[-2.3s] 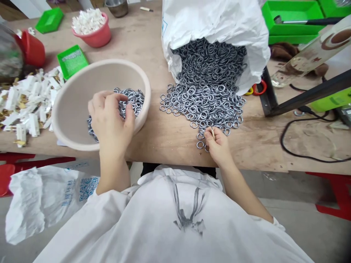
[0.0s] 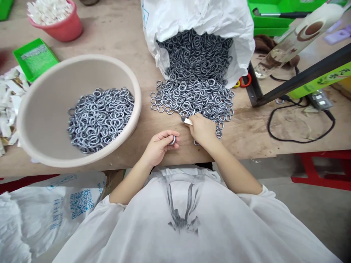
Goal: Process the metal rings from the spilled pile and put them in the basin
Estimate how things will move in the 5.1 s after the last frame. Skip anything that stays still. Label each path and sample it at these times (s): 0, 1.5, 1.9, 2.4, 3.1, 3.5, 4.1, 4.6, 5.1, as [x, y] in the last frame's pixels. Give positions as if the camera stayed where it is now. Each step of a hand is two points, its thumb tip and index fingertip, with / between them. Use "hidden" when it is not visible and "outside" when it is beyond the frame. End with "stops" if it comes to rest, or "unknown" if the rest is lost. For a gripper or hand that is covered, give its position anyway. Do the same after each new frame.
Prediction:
small white-handled knife: [187, 121] [184, 137] [192, 116] [186, 112] [186, 130] [183, 135] [186, 116] [184, 130] [187, 125]
left hand: [176, 136]/[178, 135] [181, 130]/[177, 140] [181, 135]/[180, 145] [171, 129]/[172, 133] [180, 128]/[179, 138] [179, 127]/[176, 138] [176, 133]/[178, 137] [177, 126]/[179, 136] [183, 129]/[179, 141]
right hand: [187, 123]/[188, 124] [179, 141]/[183, 147] [186, 117]/[189, 120] [180, 117]/[182, 115] [173, 138]/[176, 128] [180, 136]/[184, 141] [183, 119]/[186, 117] [175, 128]/[176, 137] [181, 129]/[178, 131]

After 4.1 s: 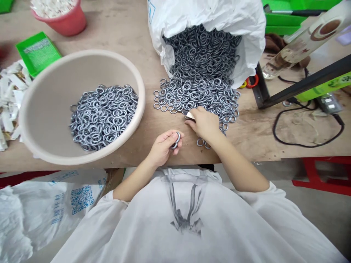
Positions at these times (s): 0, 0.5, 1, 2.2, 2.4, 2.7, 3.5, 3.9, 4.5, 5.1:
small white-handled knife: [190, 115] [188, 130] [192, 125] [192, 116] [194, 114] [191, 122] [192, 132] [187, 138] [204, 117] [202, 115]
small bunch of metal rings: [175, 141] [179, 141] [180, 141] [173, 141] [168, 141] [176, 143] [178, 149] [175, 144] [180, 149] [173, 147]
left hand: [180, 134]/[181, 137] [181, 126]/[183, 137] [187, 130]/[182, 141] [179, 134]/[181, 134] [173, 129]/[175, 135] [181, 127]/[180, 135] [189, 133]/[184, 140] [182, 128]/[178, 138] [190, 137]/[184, 148] [181, 129]/[178, 140]
right hand: [187, 119]/[189, 117] [179, 128]/[180, 137] [186, 130]/[181, 131] [189, 120]/[192, 116] [189, 116]/[190, 118] [184, 124]/[183, 134] [181, 134]/[182, 132] [181, 140]/[187, 144] [197, 117]/[199, 123] [194, 117]/[196, 119]

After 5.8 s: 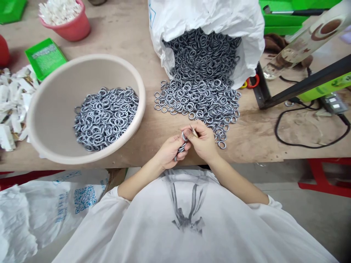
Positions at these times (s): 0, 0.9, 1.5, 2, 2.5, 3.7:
small white-handled knife: [194, 131] [187, 139] [187, 140] [188, 134] [193, 116] [196, 128]
small bunch of metal rings: [180, 148] [175, 147] [176, 149] [177, 150] [172, 145] [185, 149]
left hand: [190, 134]/[186, 142] [182, 127]/[179, 138] [185, 130]/[180, 139] [187, 134]/[183, 143] [179, 132]/[182, 134] [194, 139]/[190, 147]
right hand: [183, 129]/[181, 132] [180, 141]/[190, 146] [178, 141]/[188, 149] [180, 130]/[186, 132] [190, 118]/[191, 120] [185, 130]/[189, 136]

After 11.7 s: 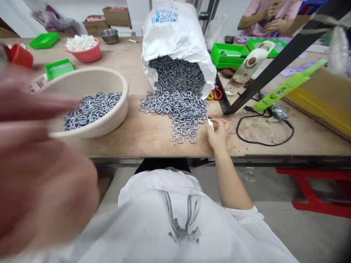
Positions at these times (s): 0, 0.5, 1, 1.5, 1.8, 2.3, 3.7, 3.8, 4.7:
small white-handled knife: [210, 123] [210, 123] [211, 122] [216, 123] [215, 125] [190, 120] [168, 120] [170, 119] [161, 124]
silver metal ring: hidden hidden hidden hidden hidden [163, 122] [159, 126] [159, 123] [156, 123]
right hand: [207, 124]/[210, 121] [207, 124]/[209, 121] [207, 123]/[213, 118] [214, 124]/[218, 119] [213, 126]/[216, 125] [187, 119]/[186, 120] [158, 121]/[162, 124] [160, 119]/[163, 122] [158, 124]/[163, 129]

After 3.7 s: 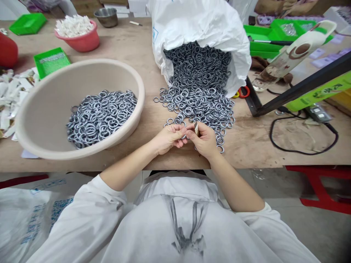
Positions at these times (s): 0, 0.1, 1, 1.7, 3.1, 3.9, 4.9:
small white-handled knife: [196, 129] [198, 127] [185, 133] [185, 133] [197, 145] [183, 139] [189, 150]
silver metal ring: [184, 136] [184, 132] [179, 131] [180, 131] [182, 155] [169, 152] hidden
silver metal ring: hidden hidden hidden hidden [184, 145] [171, 146] hidden
left hand: [191, 129]/[184, 134] [191, 126]/[184, 132] [185, 123]/[181, 127] [184, 126]/[181, 129] [188, 149]/[182, 158] [173, 141]/[173, 138] [186, 146]/[184, 148]
right hand: [184, 131]/[186, 132] [188, 129]/[187, 130] [184, 134]/[185, 137] [181, 135]/[185, 139] [189, 146]/[187, 148] [182, 141]/[185, 140] [179, 153]/[176, 144]

